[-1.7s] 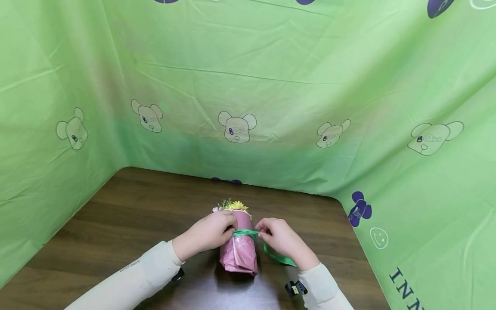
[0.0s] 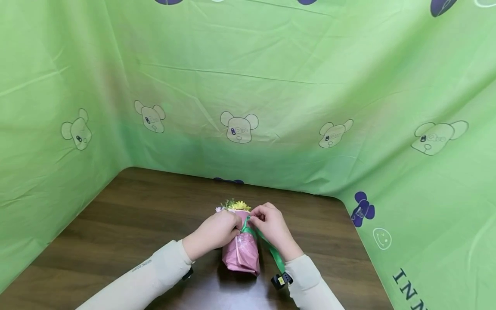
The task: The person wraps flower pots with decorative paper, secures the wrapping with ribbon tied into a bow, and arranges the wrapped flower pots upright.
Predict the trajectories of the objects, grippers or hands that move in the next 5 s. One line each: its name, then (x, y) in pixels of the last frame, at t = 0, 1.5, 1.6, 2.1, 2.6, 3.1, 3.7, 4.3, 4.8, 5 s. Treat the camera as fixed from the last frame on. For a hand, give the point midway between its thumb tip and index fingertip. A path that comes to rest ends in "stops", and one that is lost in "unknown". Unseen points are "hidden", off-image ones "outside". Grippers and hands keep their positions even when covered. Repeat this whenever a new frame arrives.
right hand: (255, 219) (247, 235) (247, 234) (251, 228) (256, 224) (257, 226) (265, 234) (268, 225) (277, 231) (281, 232)

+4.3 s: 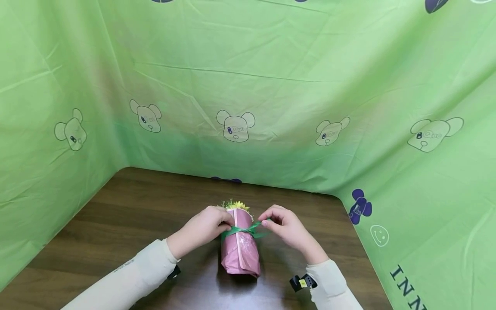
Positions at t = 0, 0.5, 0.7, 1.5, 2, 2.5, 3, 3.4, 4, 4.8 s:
green satin ribbon: (246, 230) (244, 230) (244, 230) (244, 232) (242, 234) (243, 233) (240, 232) stops
left hand: (237, 231) (232, 231) (230, 230) (226, 234) (220, 236) (225, 235) (236, 235) (232, 233) (232, 233) (228, 236)
right hand: (266, 224) (275, 230) (278, 230) (289, 232) (293, 238) (285, 235) (252, 234) (249, 238) (254, 236) (259, 239)

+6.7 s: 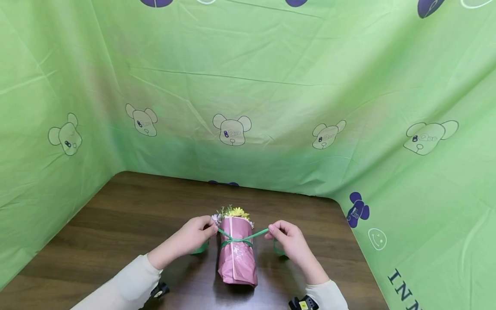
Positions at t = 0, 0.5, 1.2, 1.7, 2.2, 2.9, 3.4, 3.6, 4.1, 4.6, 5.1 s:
green satin ribbon: (237, 240) (237, 239) (239, 238) (238, 238) (239, 238) (239, 230) stops
left hand: (220, 232) (228, 224) (239, 220) (239, 223) (241, 227) (245, 227) (242, 233) (242, 236) (242, 235) stops
right hand: (274, 233) (270, 223) (259, 214) (258, 217) (257, 220) (245, 226) (249, 226) (252, 225) (248, 230) (244, 240) (244, 231)

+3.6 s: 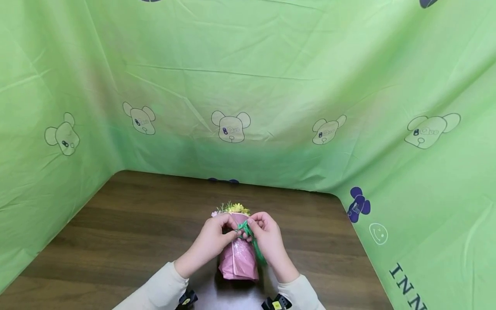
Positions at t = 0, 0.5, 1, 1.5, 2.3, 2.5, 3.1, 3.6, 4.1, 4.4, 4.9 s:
left hand: (243, 234) (243, 233) (241, 229) (241, 229) (239, 225) (237, 224) (233, 223) (229, 225) (227, 226) (224, 226) (221, 227)
right hand: (253, 222) (249, 227) (245, 238) (245, 229) (250, 226) (252, 227) (257, 230) (260, 233) (262, 234) stops

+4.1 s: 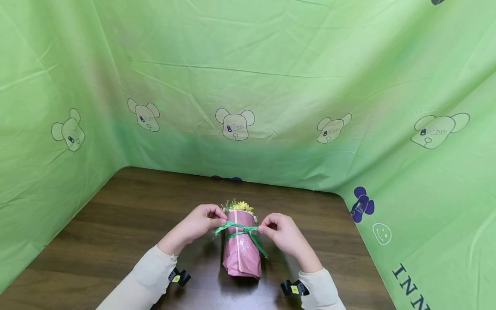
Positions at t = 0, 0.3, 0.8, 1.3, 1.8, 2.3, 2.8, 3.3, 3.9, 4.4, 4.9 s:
left hand: (230, 223) (227, 224) (224, 225) (222, 226) (221, 227) (221, 227) (221, 228) (220, 228) (220, 229) (220, 228) (221, 224)

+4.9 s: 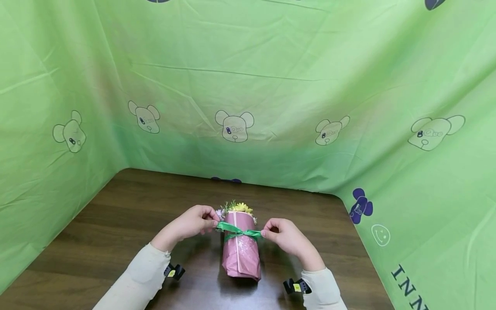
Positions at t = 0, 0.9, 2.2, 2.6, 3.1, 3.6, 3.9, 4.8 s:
flower pot wrapped in pink paper: (241, 244) (241, 244) (241, 242) (241, 242) (242, 236) (243, 231) (244, 229) (245, 225)
left hand: (221, 225) (218, 226) (234, 243) (235, 243) (237, 234) (237, 226) stops
right hand: (268, 236) (268, 229) (255, 244) (253, 243) (256, 235) (259, 227) (259, 224) (260, 222)

